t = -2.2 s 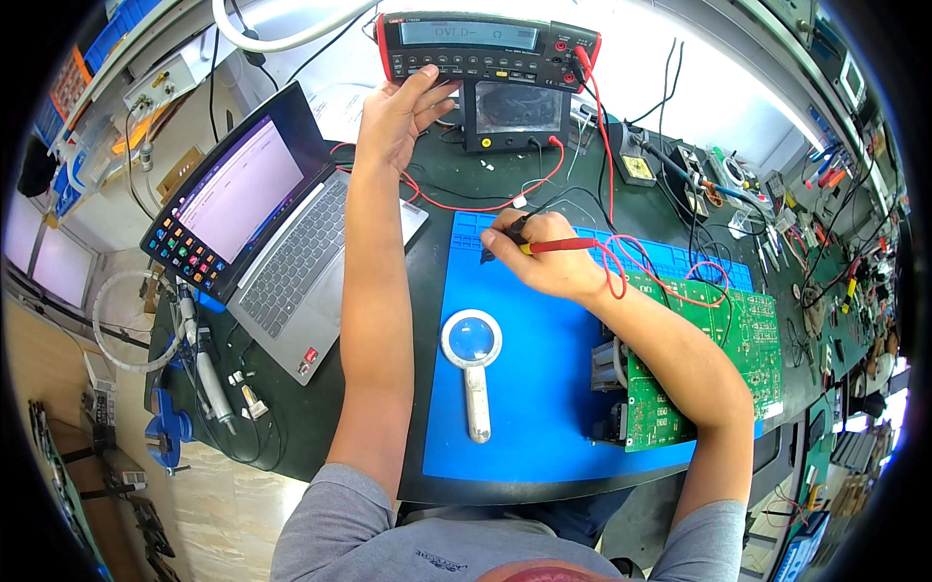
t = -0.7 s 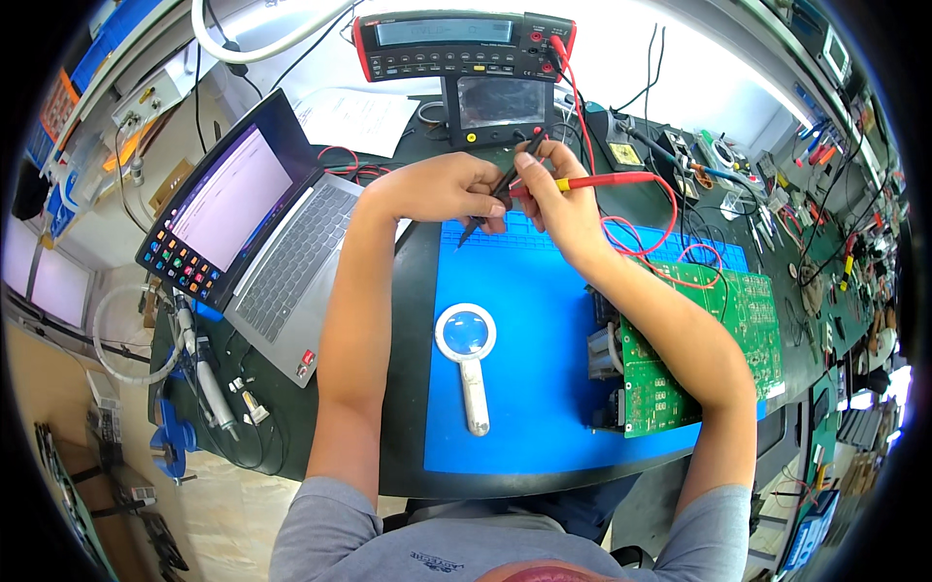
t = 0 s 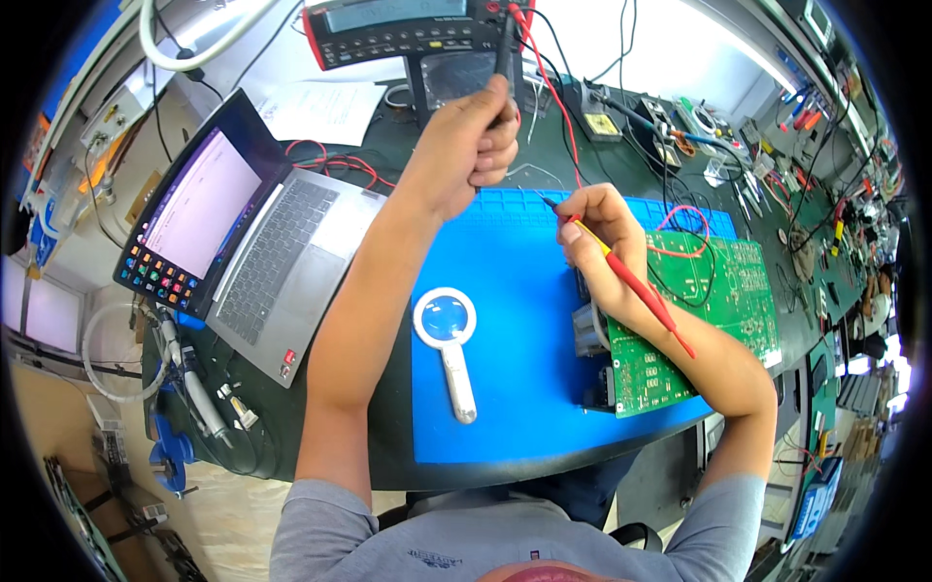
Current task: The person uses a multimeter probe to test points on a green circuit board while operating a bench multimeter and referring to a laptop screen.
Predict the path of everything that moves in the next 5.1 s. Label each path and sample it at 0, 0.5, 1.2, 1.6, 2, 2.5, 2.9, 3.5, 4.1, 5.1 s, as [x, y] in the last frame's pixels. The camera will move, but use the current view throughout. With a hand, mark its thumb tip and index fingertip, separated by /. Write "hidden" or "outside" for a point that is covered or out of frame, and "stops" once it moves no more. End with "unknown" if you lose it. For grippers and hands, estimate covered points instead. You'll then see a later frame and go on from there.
black multimeter probe: [494, 102] [510, 123] [527, 126] [530, 122] [565, 213] [564, 217] [559, 224] stops
red multimeter probe: [604, 252] [584, 293] [584, 284] [587, 281] [612, 230] stops
left hand: [496, 77]/[508, 119] [506, 84]/[520, 130] [529, 90]/[531, 146] [535, 92]/[532, 149] [570, 235]/[560, 237] [459, 46]/[460, 53] [457, 44]/[458, 53] [453, 45]/[456, 50] [445, 50]/[452, 51] [342, 64]/[370, 50]
right hand: [564, 231]/[562, 217] [536, 275]/[535, 254] [542, 266]/[547, 253] [549, 263]/[550, 251] [577, 197]/[555, 192] [568, 194]/[545, 203] [569, 198]/[548, 208] stops

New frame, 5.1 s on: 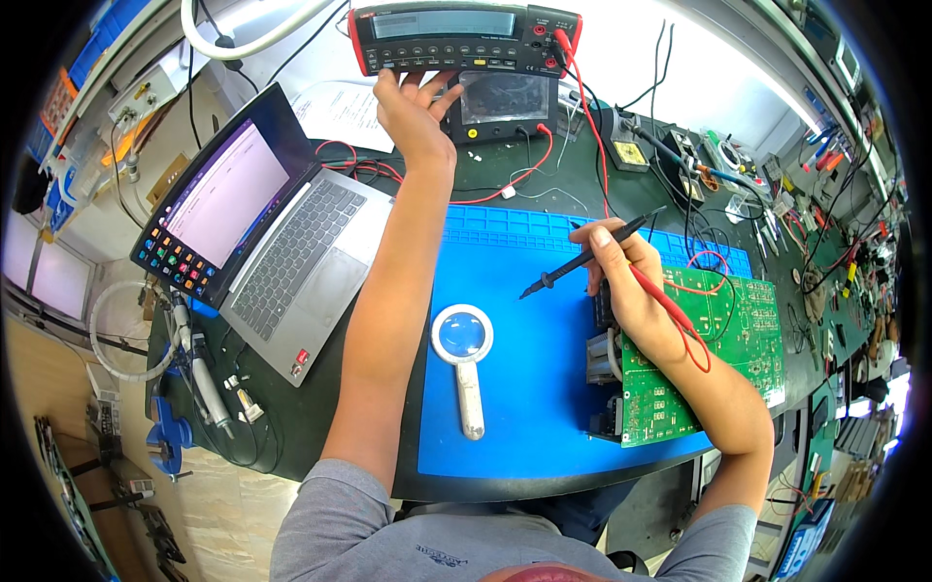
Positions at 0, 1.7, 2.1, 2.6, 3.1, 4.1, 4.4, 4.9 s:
left hand: [384, 70]/[412, 58] [443, 63]/[445, 63] [495, 66]/[479, 63] [473, 57]/[458, 58] [380, 69]/[366, 60] stops

